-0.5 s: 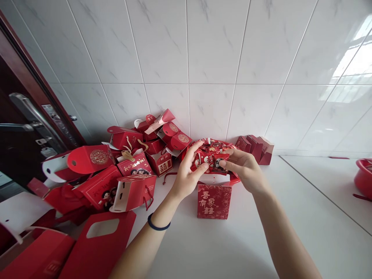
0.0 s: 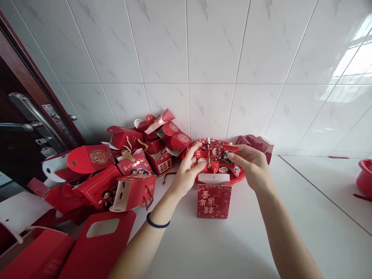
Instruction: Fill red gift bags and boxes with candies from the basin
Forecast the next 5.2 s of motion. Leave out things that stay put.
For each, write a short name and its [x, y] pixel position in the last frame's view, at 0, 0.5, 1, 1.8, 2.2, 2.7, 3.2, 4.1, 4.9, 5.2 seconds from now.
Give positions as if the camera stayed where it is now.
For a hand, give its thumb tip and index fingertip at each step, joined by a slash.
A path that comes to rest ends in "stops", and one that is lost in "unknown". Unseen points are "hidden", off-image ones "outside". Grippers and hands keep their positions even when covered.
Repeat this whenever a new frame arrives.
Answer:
red cartoon candy packet: [226, 154] [228, 155] [236, 152] [231, 159] [225, 162] [227, 165] [223, 172] [219, 175] hidden hidden
small red wrapped candy: [201, 157] [202, 157] [206, 163] [210, 163] [208, 161] [209, 166] hidden hidden hidden hidden
left hand: [207, 160]/[202, 142] [208, 161]/[202, 143] [213, 166]/[213, 163] [213, 169]/[215, 156] [212, 166]/[210, 155] [207, 173]/[214, 176] [207, 187]/[214, 179] [209, 192]/[214, 178] [208, 188]/[213, 178] [206, 188]/[217, 175]
right hand: [227, 153]/[227, 153] [228, 152]/[228, 153] [236, 149]/[236, 150] [231, 155]/[230, 153] [226, 162]/[221, 159] [229, 161]/[226, 159] [223, 170]/[220, 168] [218, 174]/[216, 173] [221, 168]/[219, 169] [223, 174]/[220, 162]

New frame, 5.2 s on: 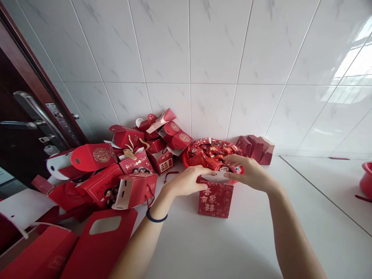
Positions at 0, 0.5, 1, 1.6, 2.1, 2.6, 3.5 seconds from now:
red floral gift bag: [216, 197] [218, 185] [221, 188] [222, 188] [225, 188] [221, 182] hidden
left hand: [208, 187]/[218, 174] [207, 171]/[209, 162] [210, 169]/[210, 157] [209, 167]/[210, 162] [211, 168]/[211, 158] [208, 163]/[210, 160] [216, 170]/[213, 178]
right hand: [224, 173]/[221, 162] [223, 170]/[227, 173] [229, 166]/[244, 171] [233, 159]/[234, 170] [231, 159]/[230, 168] [229, 163]/[223, 164] [263, 140]/[260, 146]

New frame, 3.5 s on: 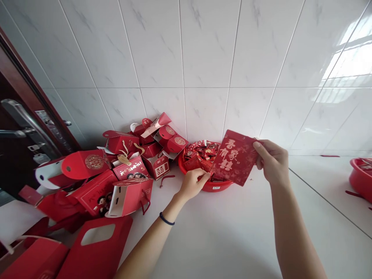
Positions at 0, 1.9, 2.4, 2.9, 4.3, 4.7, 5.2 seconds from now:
bride and groom cartoon gift box: [156, 125] [156, 125] [156, 125] [156, 125] [179, 132] [213, 192] [206, 207]
left hand: [211, 172]/[208, 180] [209, 177]/[208, 185] [209, 178]/[209, 184] [210, 177]/[211, 183] [164, 102]/[164, 104] [203, 165]/[206, 167] [201, 188]/[207, 187]
right hand: [254, 142]/[252, 148] [268, 152]/[269, 153] unknown

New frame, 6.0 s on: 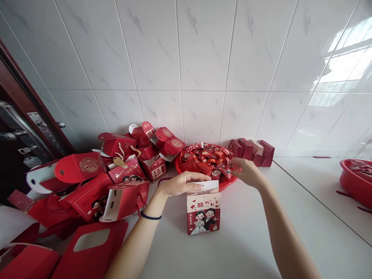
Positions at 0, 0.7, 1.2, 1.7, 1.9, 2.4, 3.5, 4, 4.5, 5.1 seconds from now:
red candy packet with round white label: hidden hidden hidden [216, 173] [216, 172] [215, 162] [200, 167] stops
left hand: [204, 189]/[211, 181] [204, 174]/[205, 175] [204, 176]/[205, 175] [204, 177]/[205, 176] [204, 177]/[205, 176] [204, 177]/[205, 174] [204, 172]/[203, 169] stops
right hand: [232, 171]/[226, 165] [228, 173]/[221, 167] [212, 175]/[218, 173] [214, 177]/[219, 174] [216, 176]/[219, 173] [213, 164]/[216, 159] [208, 166]/[209, 165] [234, 175]/[224, 171] [224, 158]/[227, 157] [218, 173]/[216, 171]

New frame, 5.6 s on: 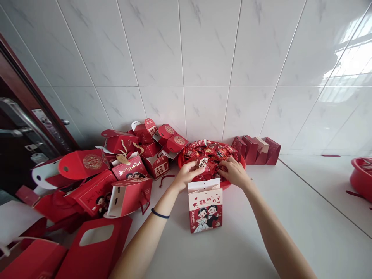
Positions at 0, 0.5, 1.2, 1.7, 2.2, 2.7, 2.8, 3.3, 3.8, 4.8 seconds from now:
red candy packet with rectangular white label: hidden hidden [224, 166] [217, 163] [206, 165] stops
right hand: [219, 170]/[219, 168] [223, 161]/[221, 167] [225, 166]/[224, 166] [216, 161]/[216, 161] [216, 157]/[218, 160] [239, 160]/[231, 156] [235, 163]/[227, 160] [236, 155]/[234, 152] [238, 155]/[238, 149] [235, 166]/[229, 162]

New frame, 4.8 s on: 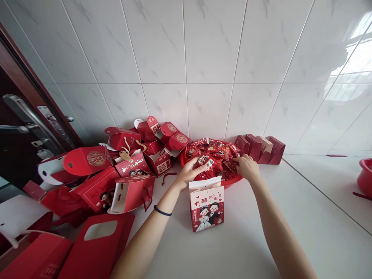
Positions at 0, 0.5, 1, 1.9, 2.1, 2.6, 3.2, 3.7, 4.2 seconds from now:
red candy packet with round white label: [203, 160] [203, 160] [203, 160] [190, 173] [193, 168] [195, 164] [197, 169] [190, 174] [197, 165]
red candy packet with rectangular white label: [209, 164] [209, 163] [209, 164] [193, 184] [196, 179] [198, 172] [201, 179] [193, 187] [201, 172]
slim red wrapped candy: hidden hidden [234, 155] [208, 175] [209, 175] [212, 169] [218, 163] [216, 161] [214, 176]
left hand: [210, 165]/[208, 160] [209, 165]/[208, 160] [209, 165]/[208, 159] [191, 184]/[198, 174] [194, 180]/[201, 169] [197, 174]/[201, 164] [199, 180]/[204, 168] [192, 186]/[201, 173] [199, 173]/[203, 166]
right hand: [237, 165]/[231, 161] [236, 160]/[234, 164] [233, 150]/[234, 154] [211, 177]/[207, 177] [213, 177]/[206, 179] [214, 174]/[213, 174] [219, 165]/[221, 165] [221, 165]/[221, 166] [214, 172]/[212, 173]

